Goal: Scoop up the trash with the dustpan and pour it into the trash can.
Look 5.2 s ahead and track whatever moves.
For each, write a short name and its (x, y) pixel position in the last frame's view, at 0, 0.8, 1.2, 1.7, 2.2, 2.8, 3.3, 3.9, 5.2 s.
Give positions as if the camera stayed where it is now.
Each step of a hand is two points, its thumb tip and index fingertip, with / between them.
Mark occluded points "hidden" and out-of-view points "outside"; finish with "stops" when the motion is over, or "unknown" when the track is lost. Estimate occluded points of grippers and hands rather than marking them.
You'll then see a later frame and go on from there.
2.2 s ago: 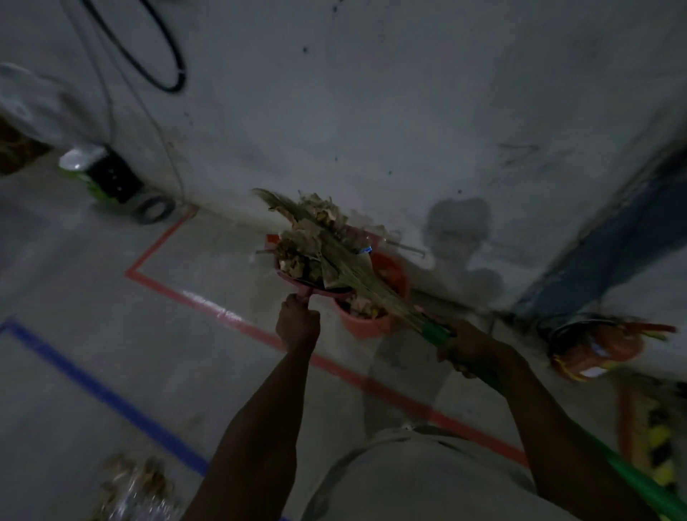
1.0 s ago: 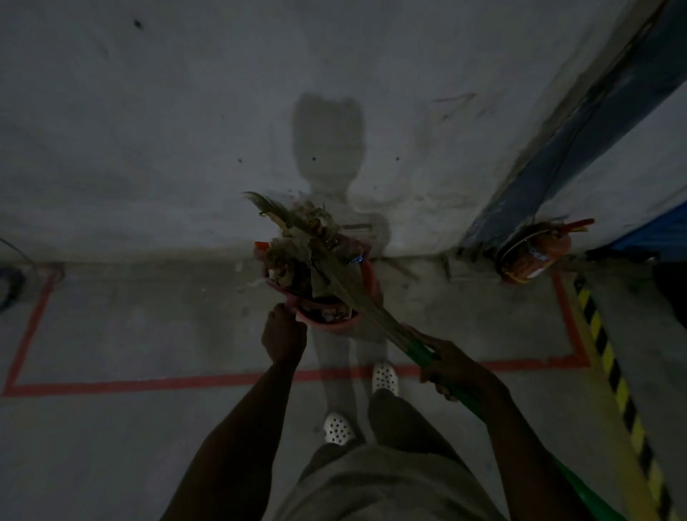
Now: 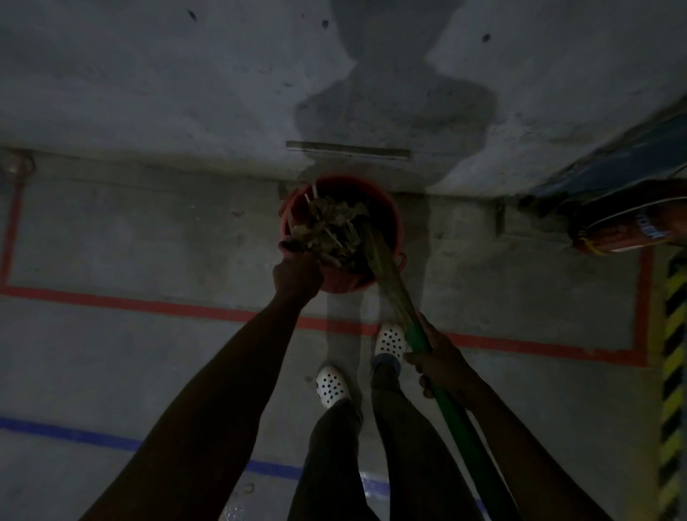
red dustpan: (324, 258) (304, 300) (272, 337) outside outside outside outside outside outside
grass broom with green handle: (414, 331) (406, 392) (388, 445) (254, 496) outside outside outside outside outside
left hand: (313, 271)/(305, 265) (310, 304)/(284, 285) (264, 367)/(256, 332) outside outside outside outside outside outside
right hand: (405, 358)/(416, 309) (397, 425)/(404, 367) (377, 484)/(381, 419) outside/(243, 486) outside outside outside outside outside

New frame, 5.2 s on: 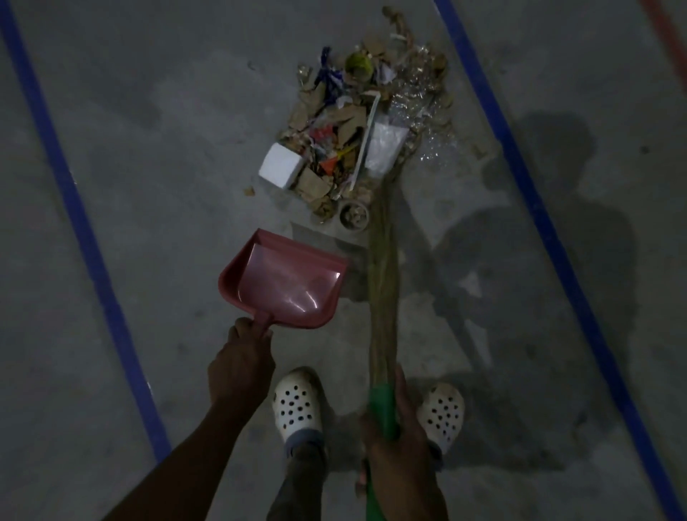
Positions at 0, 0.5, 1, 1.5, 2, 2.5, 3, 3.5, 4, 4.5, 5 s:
red dustpan: (284, 279) (260, 277) (200, 272) (154, 266) (128, 160) (123, 77) (49, 20) outside outside outside (123, 131)
grass broom with green handle: (382, 389) (351, 345) (265, 359) (249, 287) (216, 168) (154, 109) (61, 72) (114, 72) (51, 219) outside (199, 257)
pile of mixed trash: (356, 124) (356, 124) (356, 124) (362, 121) (368, 124) (369, 130) stops
white square box: (280, 165) (280, 165) (280, 165) (281, 181) (297, 180) stops
left hand: (267, 336)/(254, 335) (242, 333)/(229, 335) (188, 333)/(175, 337) (136, 323)/(119, 327) (108, 214)/(90, 215) (93, 119)/(73, 113) outside outside outside outside (59, 148)/(62, 135)
right hand: (358, 409)/(399, 365) (333, 385)/(361, 337) (232, 384)/(269, 316) (224, 313)/(244, 273) (199, 181)/(212, 160) (118, 105)/(168, 83) (19, 68)/(89, 62) (84, 79)/(117, 78) (17, 221)/(78, 212) outside/(27, 223) (168, 248)/(227, 262)

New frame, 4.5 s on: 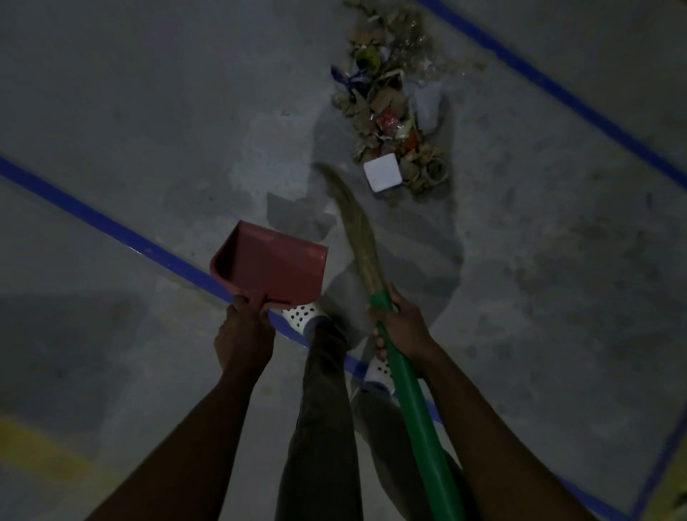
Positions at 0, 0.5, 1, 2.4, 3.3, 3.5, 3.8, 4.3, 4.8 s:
red dustpan: (270, 266) (346, 201) (368, 204) (358, 158) (358, 157) (360, 156) (361, 155) (358, 156) (349, 165)
grass broom with green handle: (380, 295) (462, 235) (399, 247) (396, 215) (408, 202) (412, 221) (407, 216) (407, 146) (400, 186)
pile of mixed trash: (389, 102) (389, 102) (389, 102) (377, 106) (379, 89) (378, 88) (378, 88) (378, 88) (365, 106)
white square box: (382, 172) (382, 172) (382, 172) (349, 146) (343, 149) (343, 147) (344, 146) (344, 146) (336, 157)
brown cardboard tape core: (435, 171) (435, 171) (435, 171) (371, 140) (363, 143) (363, 142) (364, 141) (363, 142) (354, 153)
white plastic packet: (426, 105) (426, 105) (426, 105) (410, 102) (416, 93) (422, 67) (426, 65) (425, 78) (425, 88)
left hand: (265, 311)/(245, 306) (324, 237)/(313, 229) (348, 234)/(342, 225) (344, 176)/(334, 176) (328, 178)/(313, 175) (332, 178)/(319, 180) (333, 183)/(319, 185) (334, 182)/(320, 183) (334, 189)/(317, 184)
right hand: (372, 310)/(390, 275) (446, 242)/(474, 229) (387, 250)/(410, 238) (388, 226)/(405, 201) (389, 217)/(420, 187) (383, 237)/(424, 206) (386, 226)/(424, 197) (396, 157)/(423, 131) (403, 205)/(402, 171)

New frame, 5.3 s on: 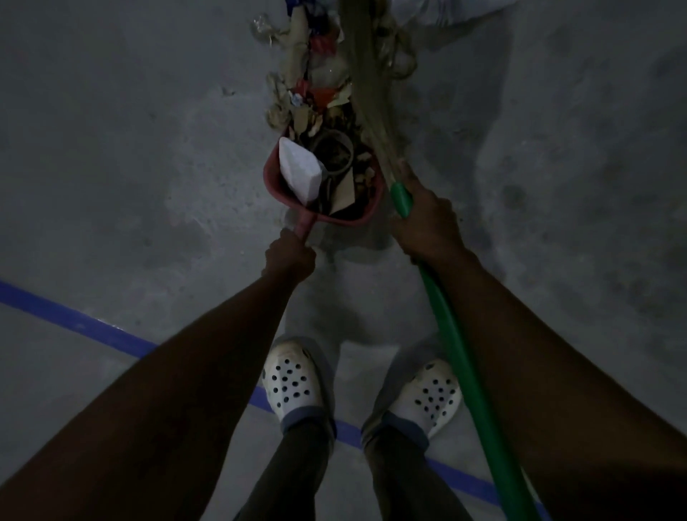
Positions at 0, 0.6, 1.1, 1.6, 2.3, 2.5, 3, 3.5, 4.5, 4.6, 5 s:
red dustpan: (324, 185) (322, 185) (321, 162) hidden hidden hidden hidden hidden hidden hidden hidden
grass broom with green handle: (399, 189) (389, 235) (416, 257) hidden hidden hidden hidden hidden hidden hidden hidden
pile of mixed trash: (327, 107) (328, 120) (330, 83) hidden hidden hidden hidden hidden hidden hidden hidden
white square box: (301, 170) (293, 160) (288, 138) outside hidden hidden hidden hidden hidden hidden hidden
brown cardboard tape core: (333, 151) (328, 153) (334, 129) outside hidden hidden hidden hidden hidden hidden hidden
left hand: (310, 249)/(290, 242) (313, 220)/(309, 223) (305, 222)/(301, 219) unknown
right hand: (393, 215)/(407, 157) (387, 264)/(394, 204) (413, 304)/(438, 217) unknown

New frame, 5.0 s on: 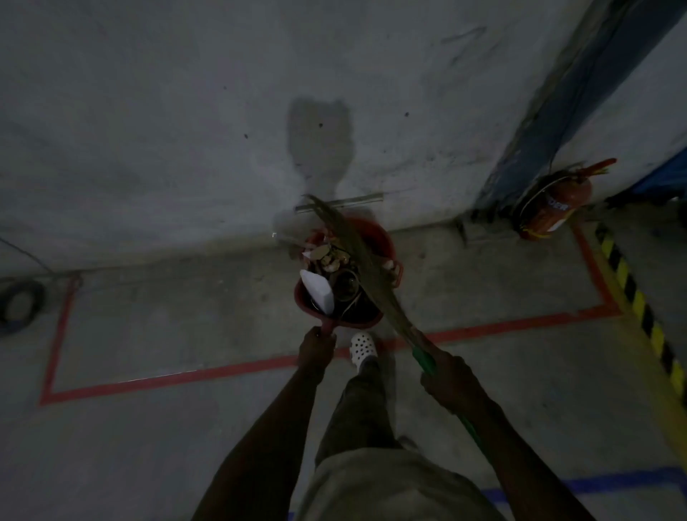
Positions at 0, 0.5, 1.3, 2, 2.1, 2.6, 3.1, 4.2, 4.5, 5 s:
red dustpan: (340, 295) (345, 259) (355, 255) (354, 239) (351, 239) (326, 264) (364, 444) outside outside outside
grass broom with green handle: (420, 351) (404, 274) (430, 267) (415, 230) (414, 227) (382, 225) (392, 339) outside outside outside
pile of mixed trash: (337, 269) (347, 235) (345, 220) (345, 220) (345, 220) (345, 220) (345, 220) hidden hidden hidden
white square box: (318, 290) (331, 268) (360, 239) (360, 239) (360, 239) (360, 239) (360, 239) hidden hidden hidden
brown cardboard tape core: (346, 285) (357, 274) (371, 261) (371, 261) (371, 261) (371, 261) (371, 261) hidden hidden hidden
left hand: (333, 336)/(331, 338) (340, 274)/(337, 279) (353, 262)/(346, 267) (351, 260)/(348, 267) (344, 259)/(342, 266) (327, 282)/(328, 290) (396, 471)/(394, 476) outside outside outside
right hand: (426, 378)/(418, 331) (409, 287)/(402, 259) (432, 283)/(427, 253) (409, 234)/(416, 232) (411, 235)/(418, 235) (371, 227)/(378, 231) (370, 361)/(367, 345) outside outside outside

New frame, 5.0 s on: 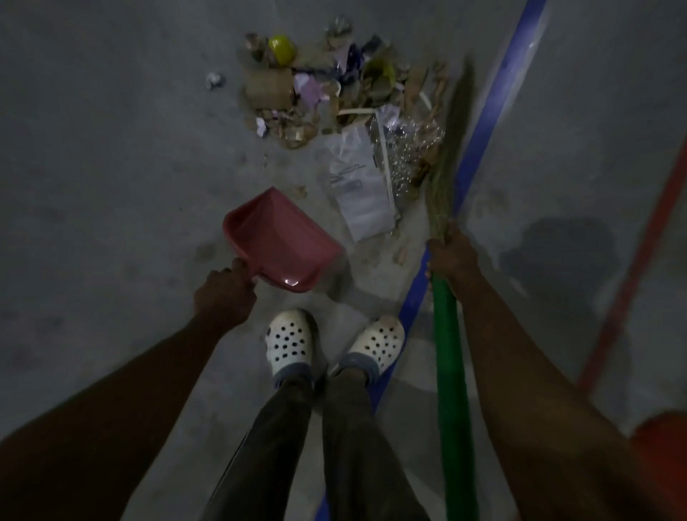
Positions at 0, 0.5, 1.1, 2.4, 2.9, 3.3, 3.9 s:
red dustpan: (281, 241) (308, 197) (287, 185) (263, 164) (268, 162) (268, 157) (274, 159)
grass broom with green handle: (442, 274) (382, 311) (377, 237) (395, 231) (367, 182) (405, 177) (378, 208)
white plastic packet: (360, 180) (322, 172) (306, 168) (284, 148) (294, 148) (292, 151) (280, 156)
yellow tape roll: (379, 74) (379, 74) (366, 67) hidden (358, 90) (335, 87) (307, 124)
left hand: (251, 284)/(237, 267) (280, 218)/(275, 200) (254, 220)/(248, 202) (238, 201)/(230, 181) (244, 202)/(239, 181) (245, 188)/(240, 174) (246, 183)/(239, 166)
right hand: (429, 240)/(448, 220) (372, 286)/(392, 256) (359, 199)/(378, 173) (366, 186)/(380, 134) (337, 156)/(344, 127) (378, 134)/(392, 85) (352, 186)/(349, 148)

